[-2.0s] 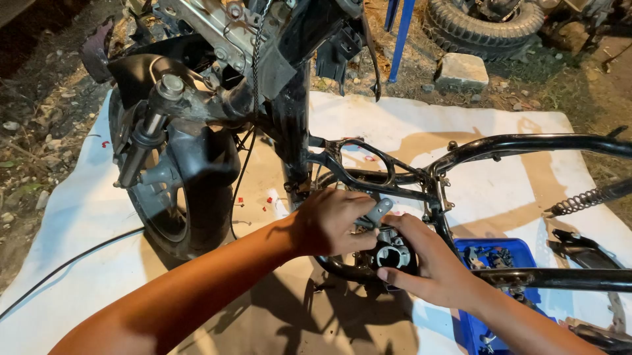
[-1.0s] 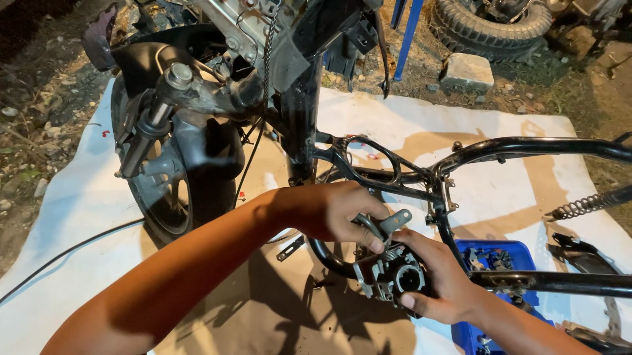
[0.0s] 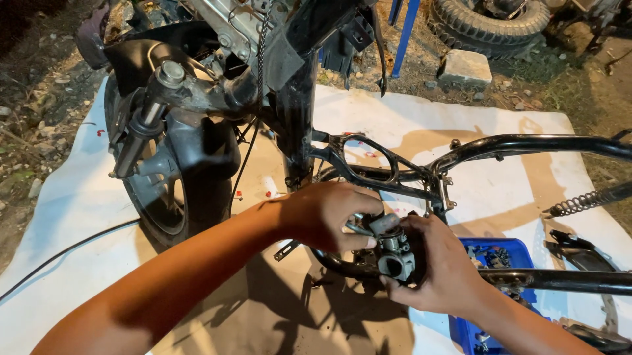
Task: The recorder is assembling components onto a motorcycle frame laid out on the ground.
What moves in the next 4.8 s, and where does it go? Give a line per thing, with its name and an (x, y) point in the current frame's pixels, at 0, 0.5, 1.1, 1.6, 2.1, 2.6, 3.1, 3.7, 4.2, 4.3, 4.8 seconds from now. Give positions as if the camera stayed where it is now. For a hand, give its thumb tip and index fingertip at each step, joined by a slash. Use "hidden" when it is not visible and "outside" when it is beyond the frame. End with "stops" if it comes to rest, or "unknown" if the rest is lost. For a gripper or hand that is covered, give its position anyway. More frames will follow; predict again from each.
metal throttle body assembly with intake pipe and cable: (394, 252) (394, 257) (400, 250) (400, 251) (398, 254) (399, 256) (415, 249) (409, 261) (408, 248) (407, 247) (410, 231)
left hand: (367, 248)/(381, 219) (384, 251)/(381, 229) (381, 247)/(379, 216) (375, 257)/(379, 218) (370, 254)/(376, 227) (360, 260)/(376, 227) (330, 213)/(327, 206) (321, 193)/(326, 193) (330, 214)/(329, 200) (325, 231)/(342, 202) (372, 252)/(376, 227)
right hand: (389, 279)/(409, 220) (383, 283)/(401, 230) (388, 277)/(422, 218) (388, 280)/(424, 223) (388, 281)/(425, 225) (388, 282)/(416, 233) (405, 272)/(436, 217) (402, 286)/(411, 236) (396, 271)/(414, 222) (393, 267)/(413, 223) (392, 259)/(422, 216)

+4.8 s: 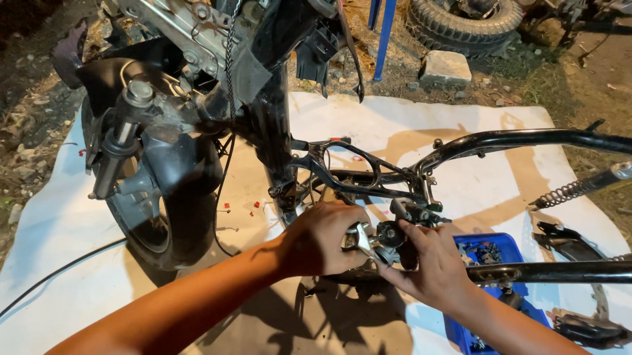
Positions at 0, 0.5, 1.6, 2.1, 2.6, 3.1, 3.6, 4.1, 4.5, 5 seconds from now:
metal throttle body assembly with intake pipe and cable: (397, 235) (398, 240) (401, 239) (402, 240) (403, 240) (401, 241) (401, 241) (401, 241) (395, 235) (360, 187)
left hand: (360, 258)/(363, 233) (369, 270)/(372, 240) (354, 263)/(374, 254) (355, 263)/(371, 252) (357, 265)/(372, 250) (359, 265)/(371, 238) (352, 267)/(364, 241) (352, 271)/(368, 242) (347, 264)/(359, 239) (334, 225)/(327, 199)
right hand: (381, 264)/(407, 219) (380, 267)/(403, 222) (384, 265)/(402, 233) (382, 263)/(402, 230) (384, 261)/(403, 229) (379, 264)/(404, 222) (381, 264)/(408, 215) (382, 271)/(406, 220) (382, 266)/(396, 212) (362, 216)/(367, 170)

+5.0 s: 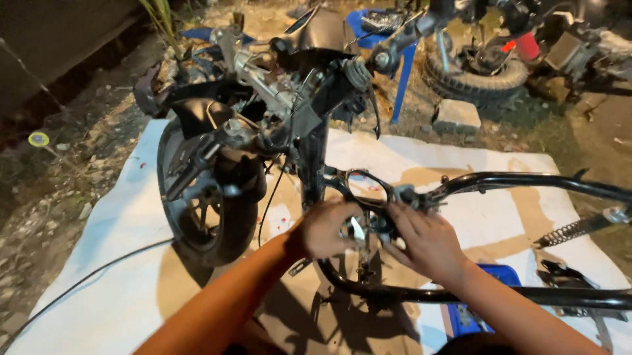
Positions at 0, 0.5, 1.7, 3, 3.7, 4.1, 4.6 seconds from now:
metal throttle body assembly with intake pipe and cable: (385, 217) (391, 220) (391, 219) (398, 257) (404, 268) (405, 266) (408, 259)
left hand: (361, 248)/(356, 225) (372, 256)/(366, 238) (387, 243)/(375, 238) (349, 261)/(367, 250) (348, 282)/(371, 266) (353, 278)/(374, 262) (370, 275)/(382, 252)
right hand: (386, 241)/(392, 203) (377, 240)/(388, 208) (382, 237)/(408, 192) (401, 259)/(410, 241) (415, 274)/(419, 252) (417, 273)/(419, 252) (415, 257)/(423, 245)

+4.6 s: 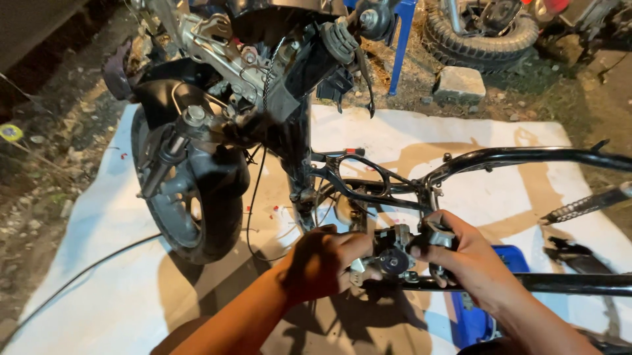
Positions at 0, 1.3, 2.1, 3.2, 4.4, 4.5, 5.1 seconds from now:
metal throttle body assembly with intake pipe and cable: (403, 252) (398, 225) (395, 220) (400, 227) (403, 203) (406, 204) (400, 203)
left hand: (362, 272)/(374, 246) (394, 250)/(383, 211) (385, 249)/(381, 209) (376, 237)/(384, 209) (383, 220)/(373, 188) (387, 224)/(384, 187) (386, 223)/(365, 192)
right hand: (412, 250)/(420, 235) (410, 225)/(421, 215) (405, 223)/(419, 210) (409, 202)/(407, 208) (413, 222)/(434, 201) stops

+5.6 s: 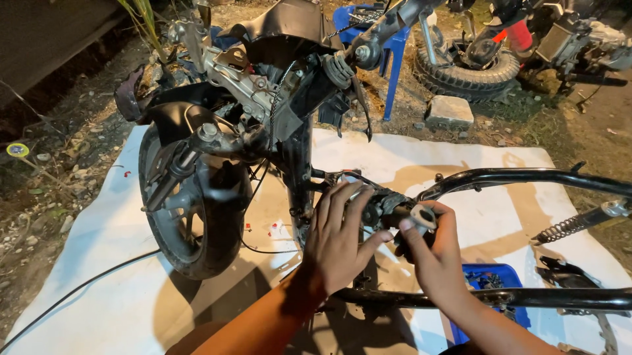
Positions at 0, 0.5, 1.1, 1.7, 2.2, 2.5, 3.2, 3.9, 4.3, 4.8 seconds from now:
metal throttle body assembly with intake pipe and cable: (393, 212) (390, 223) (393, 226) (438, 169) (406, 165) (389, 178) (383, 197) (364, 189) (353, 184) (353, 184)
left hand: (389, 232)/(365, 189) (364, 237)/(363, 206) (378, 249)/(365, 193) (347, 205)/(344, 196) (352, 214)/(350, 199) (350, 214)/(348, 200) (355, 216)/(355, 205) (368, 178)/(380, 175) (479, 213)/(461, 206) outside/(600, 327)
right hand: (406, 223)/(419, 206) (427, 209)/(409, 212) (441, 209)/(412, 207) (473, 152)/(463, 166) (423, 151)/(424, 160) (405, 160)/(404, 166) (399, 180)/(397, 175) (385, 218)/(372, 181) (545, 232)/(507, 214) outside

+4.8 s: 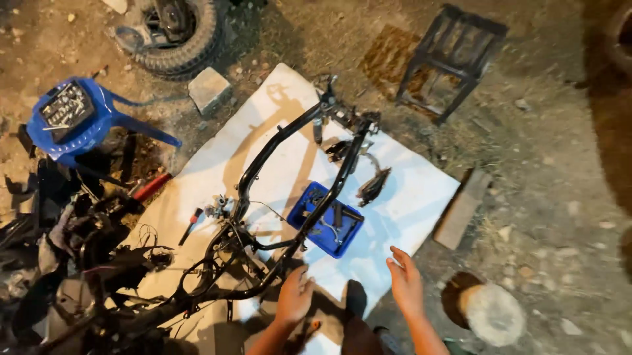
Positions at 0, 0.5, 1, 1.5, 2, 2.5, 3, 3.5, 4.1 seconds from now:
left hand: (313, 279)/(307, 266) (328, 170)/(324, 136) (292, 64)/(283, 42) outside outside outside outside outside (121, 27)/(134, 37)
right hand: (392, 260)/(391, 252) (482, 223)/(492, 185) (453, 73)/(461, 38) outside outside outside outside outside outside

